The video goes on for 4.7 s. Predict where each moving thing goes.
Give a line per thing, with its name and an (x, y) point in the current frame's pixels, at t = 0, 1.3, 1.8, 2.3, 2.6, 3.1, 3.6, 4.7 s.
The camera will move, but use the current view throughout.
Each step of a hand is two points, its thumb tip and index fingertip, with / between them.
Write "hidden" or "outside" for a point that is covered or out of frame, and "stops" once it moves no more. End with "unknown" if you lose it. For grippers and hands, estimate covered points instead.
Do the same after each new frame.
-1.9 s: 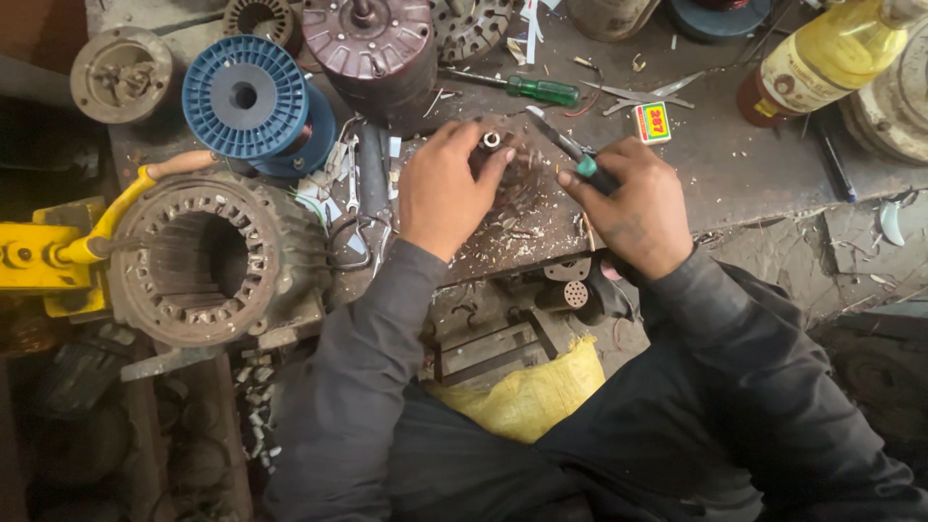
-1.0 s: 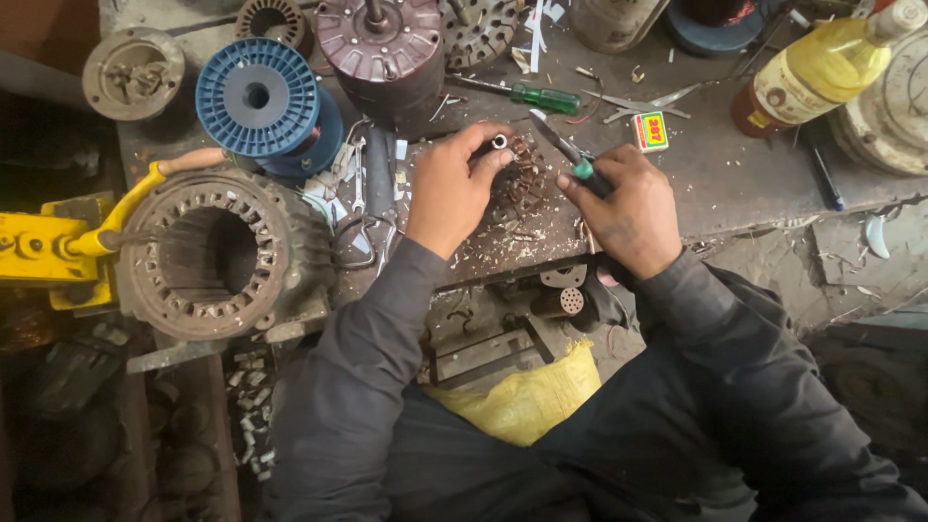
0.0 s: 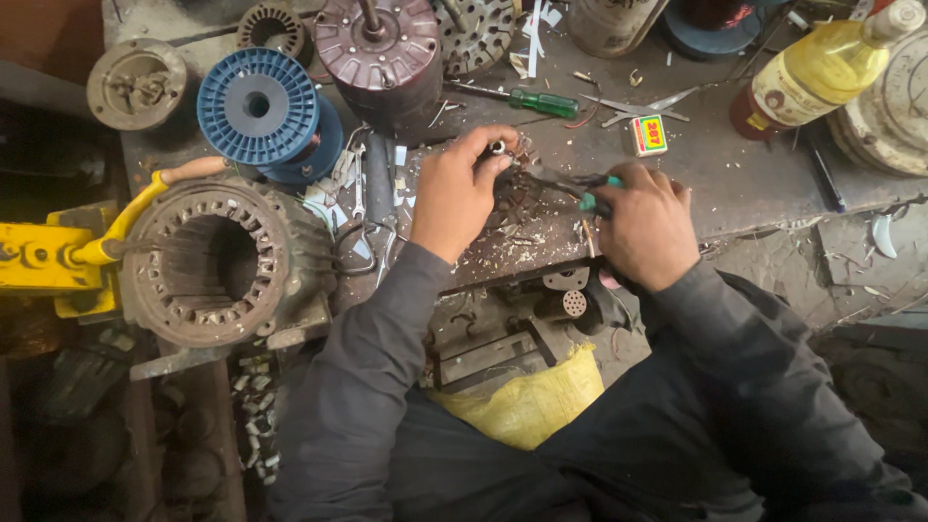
right hand: (606, 221)/(593, 197) (613, 199)/(612, 186) (615, 201)/(613, 181) (614, 197)/(602, 182) (618, 193)/(610, 173) (608, 191)/(614, 156) (615, 186)/(617, 160) (620, 194)/(611, 167)

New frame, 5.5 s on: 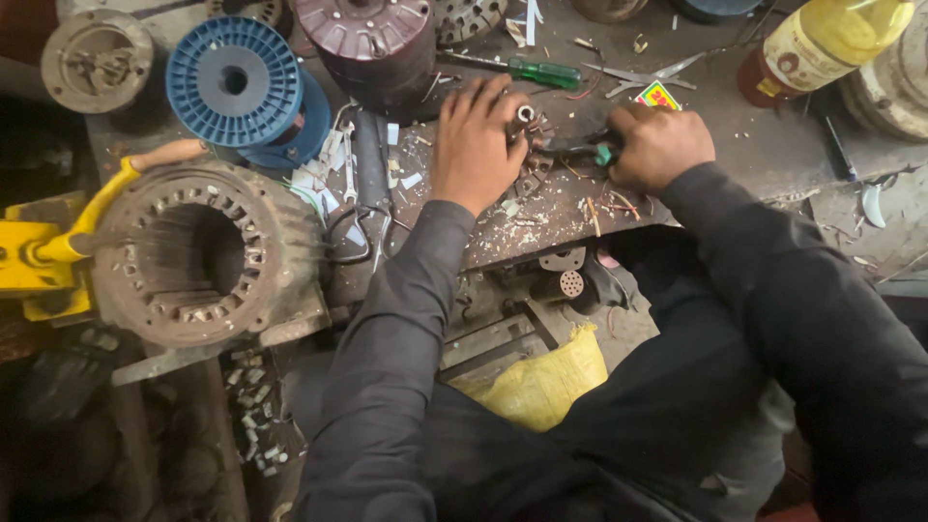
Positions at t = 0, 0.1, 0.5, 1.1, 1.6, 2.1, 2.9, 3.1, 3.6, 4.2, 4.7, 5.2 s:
right hand: (616, 162)/(622, 129) (617, 164)/(623, 131) (622, 165)/(631, 128) (635, 166)/(616, 151) (625, 155)/(631, 128) (597, 162)/(632, 140) (622, 186)/(616, 154) (631, 170)/(620, 160) (632, 160)/(613, 141) (618, 195)/(604, 160) (612, 179)/(608, 165) (599, 180)/(598, 161)

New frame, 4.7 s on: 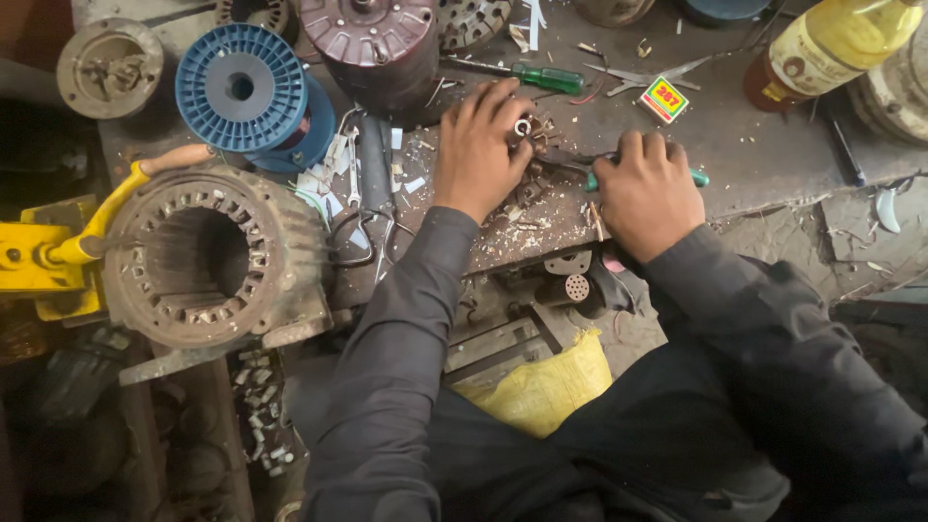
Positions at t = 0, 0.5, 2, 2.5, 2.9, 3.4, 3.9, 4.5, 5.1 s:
small motor stator with shaft and copper windings: (525, 154) (522, 156) (523, 155) (523, 158) (521, 162) (518, 188) stops
green-handled pliers: (589, 170) (579, 169) (588, 161) (609, 197) (615, 165) (594, 184) (586, 186) (591, 185) (594, 179)
left hand: (525, 146)/(522, 111) (524, 145)/(527, 116) (526, 143)/(525, 105) (521, 135)/(522, 102) (516, 146)/(497, 119) (519, 175)/(487, 137) (519, 180)/(489, 146) (520, 182)/(493, 148) (522, 183)/(497, 139)
right hand: (611, 188)/(608, 174) (599, 189)/(598, 170) (610, 191)/(633, 162) (616, 222)/(630, 210) (649, 198)/(635, 166) (641, 200)/(610, 178) (631, 202)/(610, 184) (635, 196)/(618, 177) (637, 185)/(625, 168)

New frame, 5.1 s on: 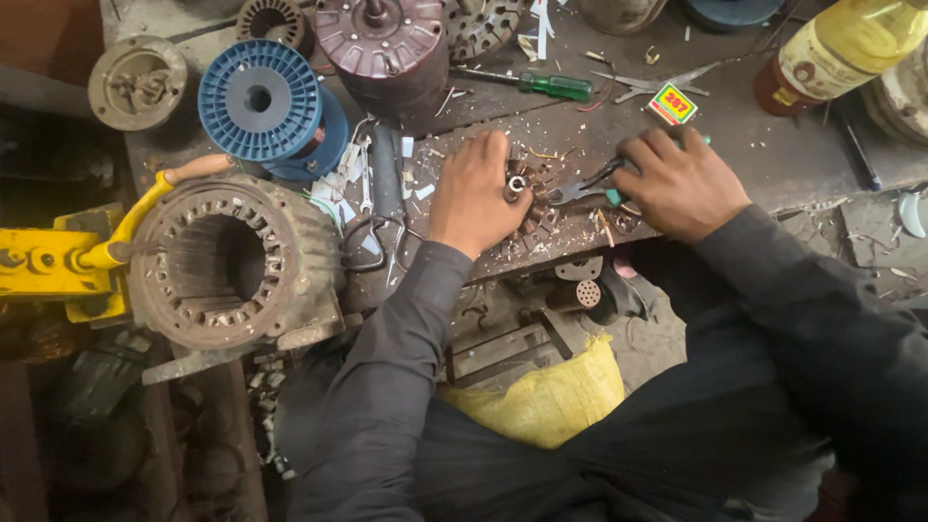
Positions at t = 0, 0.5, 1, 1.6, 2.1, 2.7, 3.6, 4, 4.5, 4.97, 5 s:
green-handled pliers: (597, 186) (599, 189) (596, 189) (600, 199) (602, 196) (586, 199) (593, 180) (594, 184) (602, 186) (619, 196) (619, 196)
left hand: (526, 190)/(501, 147) (525, 188)/(500, 156) (524, 187)/(503, 152) (523, 184)/(506, 149) (526, 188)/(509, 150) (524, 187)/(514, 147) (533, 178)/(521, 138) (526, 176)/(519, 141) (528, 174)/(514, 135) (526, 171)/(496, 126) (525, 172)/(497, 123)
right hand: (640, 192)/(628, 175) (640, 193)/(631, 173) (628, 202)/(627, 160) (627, 204)/(621, 165) (650, 204)/(633, 191) (619, 233)/(605, 201) (612, 204)/(625, 161) (611, 190)/(619, 159) (643, 191)/(655, 180) (656, 211)/(654, 186) (658, 212)/(650, 186)

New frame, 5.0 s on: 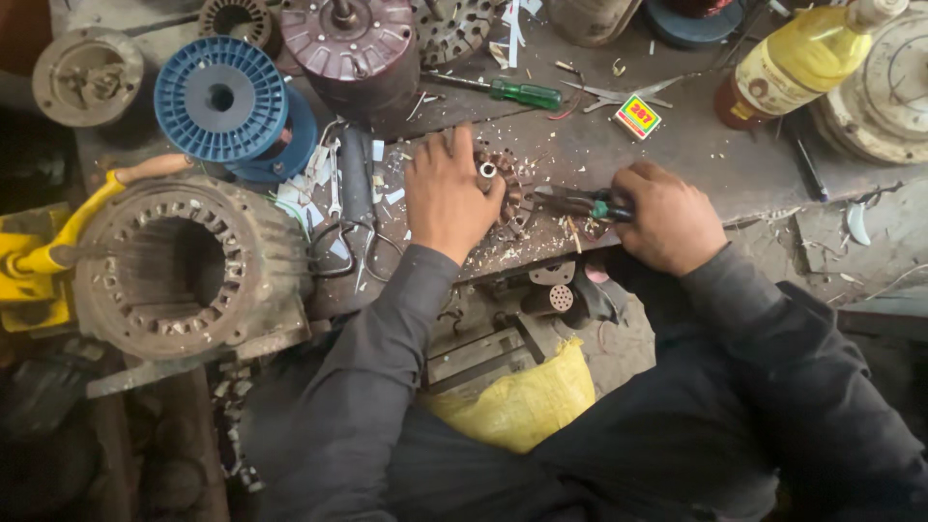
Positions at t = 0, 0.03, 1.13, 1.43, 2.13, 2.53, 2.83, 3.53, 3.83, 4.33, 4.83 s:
green-handled pliers: (586, 203) (585, 203) (568, 192) (570, 185) (573, 184) (568, 189) (566, 192) (569, 190) (570, 188) (570, 183) (575, 173)
left hand: (495, 177)/(464, 133) (494, 178)/(465, 129) (501, 187)/(493, 139) (501, 186)/(493, 138) (498, 181)/(497, 137) (499, 182)/(495, 137) (498, 185)/(498, 142) (501, 186)/(499, 139) (499, 185)/(498, 141) (500, 183)/(501, 139) (502, 178)/(511, 137)
right hand: (620, 218)/(619, 194) (623, 219)/(615, 194) (608, 198)/(601, 182) (607, 191)/(610, 163) (599, 197)/(610, 160) (608, 195)/(599, 184) (603, 201)/(597, 192) (610, 193)/(596, 179) (612, 194)/(600, 178) (591, 200)/(599, 158) (601, 182)/(608, 155)

